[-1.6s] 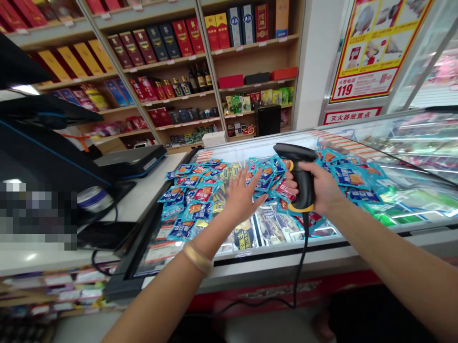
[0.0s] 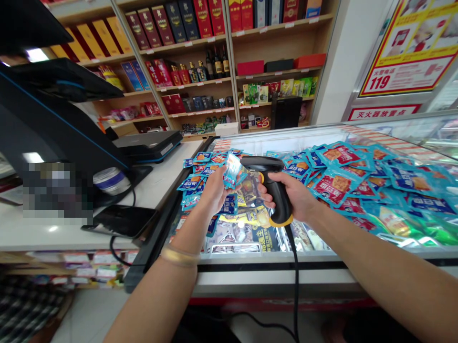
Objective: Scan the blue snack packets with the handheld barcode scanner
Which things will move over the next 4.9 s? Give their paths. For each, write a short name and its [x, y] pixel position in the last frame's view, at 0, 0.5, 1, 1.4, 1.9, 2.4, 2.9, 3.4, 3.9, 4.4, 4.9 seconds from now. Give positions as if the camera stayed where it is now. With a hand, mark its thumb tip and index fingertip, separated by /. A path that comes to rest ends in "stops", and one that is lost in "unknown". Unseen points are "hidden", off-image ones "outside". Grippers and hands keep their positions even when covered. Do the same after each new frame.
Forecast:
black and yellow barcode scanner: [276, 189] [318, 166] [321, 174] [288, 169] [283, 178] [279, 184] [278, 185] [306, 171] [348, 174] [288, 178] [275, 182]
blue snack packet: [234, 171] [274, 170] hidden hidden hidden hidden hidden hidden hidden hidden hidden
blue snack packet: hidden hidden hidden [238, 174] [230, 167] [232, 168] [238, 167] [267, 175] hidden hidden hidden
blue snack packet: hidden hidden hidden hidden hidden hidden hidden hidden hidden [223, 205] [230, 191]
left hand: [227, 167]/[235, 170] [269, 162]/[267, 156] [281, 166]/[279, 160] [241, 181]/[233, 173] [229, 173]/[228, 174] [234, 168]/[229, 164] [238, 172]/[238, 162] [252, 165]/[259, 153] [291, 174]/[283, 162] [228, 217]/[223, 189] [235, 187]/[231, 190]
right hand: [267, 176]/[263, 182] [311, 153]/[304, 154] [315, 163]/[308, 164] [280, 157]/[277, 159] [276, 167]/[271, 169] [271, 172]/[267, 175] [270, 173]/[268, 177] [298, 157]/[292, 158] [340, 160]/[334, 163] [278, 164]/[275, 167] [268, 172]/[265, 174]

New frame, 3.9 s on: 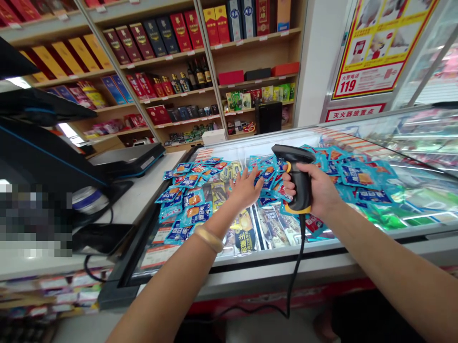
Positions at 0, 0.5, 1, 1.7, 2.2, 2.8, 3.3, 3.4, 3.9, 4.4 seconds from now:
black and yellow barcode scanner: [301, 178] [251, 186] [244, 189] [241, 199] [241, 201] [299, 183] [302, 198] [296, 200] [245, 203] [242, 219]
blue snack packet: hidden [201, 214] [209, 200] [204, 178] [204, 180] [263, 180] hidden hidden hidden hidden
blue snack packet: hidden hidden hidden hidden hidden [194, 217] [194, 217] [194, 217] [192, 211] [191, 208]
left hand: [262, 180]/[257, 169] [206, 226]/[201, 199] [212, 196]/[210, 199] [197, 175]/[204, 177] [198, 175]/[203, 178] [261, 190]/[262, 170] [263, 214]/[269, 188] [253, 213]/[255, 186] [200, 222]/[202, 204] [193, 206]/[194, 198]
right hand: [293, 166]/[290, 169] [241, 174]/[239, 177] [237, 180]/[235, 182] [232, 189]/[230, 194] [231, 192]/[230, 196] [291, 170]/[288, 174] [293, 185]/[291, 188] [286, 187]/[285, 190] [237, 193]/[237, 197] [232, 208]/[229, 212]

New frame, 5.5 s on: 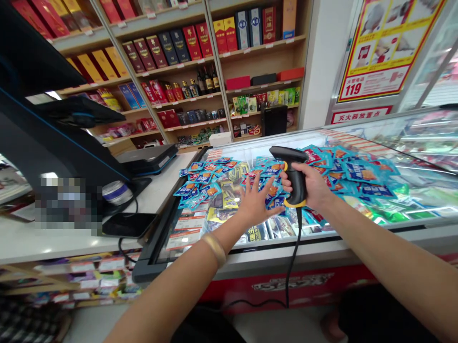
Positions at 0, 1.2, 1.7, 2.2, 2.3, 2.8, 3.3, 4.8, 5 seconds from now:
black and yellow barcode scanner: [296, 176] [253, 173] [254, 178] [256, 177] [255, 178] [255, 180] [254, 181] [319, 204] [297, 217]
left hand: [277, 202]/[270, 178] [223, 168]/[215, 156] unknown
right hand: [289, 166]/[286, 168] [246, 163]/[244, 166] [248, 167]/[245, 172] [249, 167]/[247, 172] [249, 168]/[248, 172] [249, 170]/[247, 173] [247, 172]/[246, 180] [312, 194]/[307, 196] [291, 205]/[287, 208]

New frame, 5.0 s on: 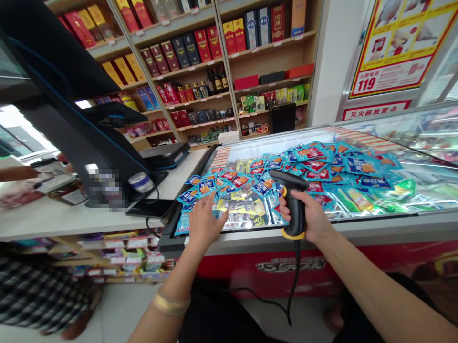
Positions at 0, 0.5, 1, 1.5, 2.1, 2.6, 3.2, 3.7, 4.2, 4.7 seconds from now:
black and yellow barcode scanner: [295, 203] [268, 216] [269, 216] [270, 217] [268, 220] [268, 222] [320, 202] [334, 200] [303, 206] [265, 213]
blue snack packet: [208, 217] [209, 210] [207, 211] [224, 200] [224, 198] [230, 197] [271, 184] hidden hidden hidden
blue snack packet: [183, 223] [183, 223] [183, 223] [183, 223] [183, 223] [183, 223] [183, 223] [183, 223] [183, 223] [206, 218]
left hand: [226, 210]/[217, 193] [216, 215]/[220, 214] [217, 219]/[220, 208] [218, 193]/[220, 194] [235, 200]/[231, 200] [236, 203]/[237, 207] [275, 199]/[276, 182] [300, 199]/[292, 175] [245, 201]/[234, 178] [215, 222]/[196, 202]
right hand: [290, 192]/[286, 195] [259, 205]/[260, 208] [260, 205]/[258, 207] [259, 205]/[259, 207] [256, 211]/[255, 211] [255, 213]/[256, 217] [313, 194]/[307, 194] [328, 190]/[324, 194] [296, 195]/[293, 196] [255, 202]/[254, 204]

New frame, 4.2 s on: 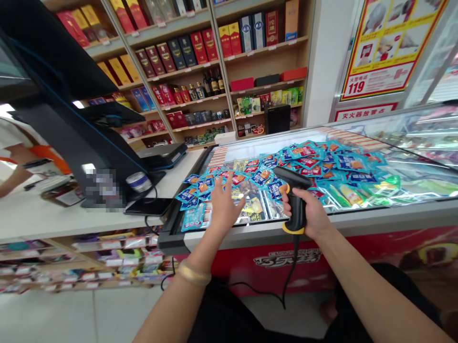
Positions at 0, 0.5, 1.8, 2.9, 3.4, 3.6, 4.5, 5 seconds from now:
black and yellow barcode scanner: [296, 200] [261, 208] [258, 213] [309, 188] [263, 198] [262, 201] [255, 212] [263, 204]
blue snack packet: [193, 217] [205, 213] [224, 195] hidden hidden hidden hidden hidden
left hand: [242, 198]/[231, 176] [213, 219]/[194, 200] [231, 199]/[228, 195] [264, 179]/[260, 163] [214, 189]/[202, 180] [212, 191]/[203, 179] [209, 190]/[216, 185] [216, 186]/[220, 178]
right hand: [290, 190]/[287, 191] [252, 198]/[251, 200] [247, 204]/[247, 207] [306, 180]/[302, 182] [258, 189]/[255, 191] [256, 191]/[255, 194] [242, 203]/[245, 208] [257, 193]/[254, 196]

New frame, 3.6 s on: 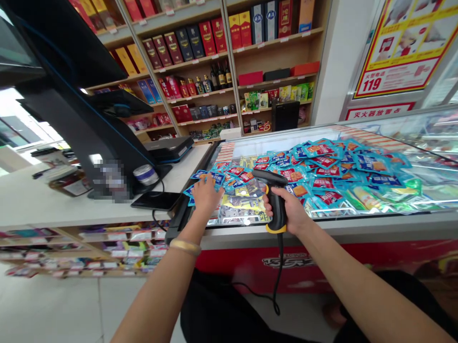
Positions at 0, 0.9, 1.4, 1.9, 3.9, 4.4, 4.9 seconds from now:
black and yellow barcode scanner: [276, 200] [268, 212] [278, 204] [330, 186] [290, 204] [328, 182] [338, 184]
blue snack packet: hidden hidden hidden hidden [249, 179] [281, 165] hidden
left hand: [220, 187]/[211, 175] [218, 186]/[225, 181] [226, 182]/[229, 174] [298, 180]/[293, 167] [240, 180]/[245, 189] [283, 172]/[282, 159] [282, 172]/[282, 157]
right hand: [270, 190]/[268, 193] [255, 201]/[258, 207] [271, 192]/[268, 195] [327, 175]/[321, 177] [282, 191]/[278, 194] [326, 172]/[319, 173] [337, 172]/[330, 173]

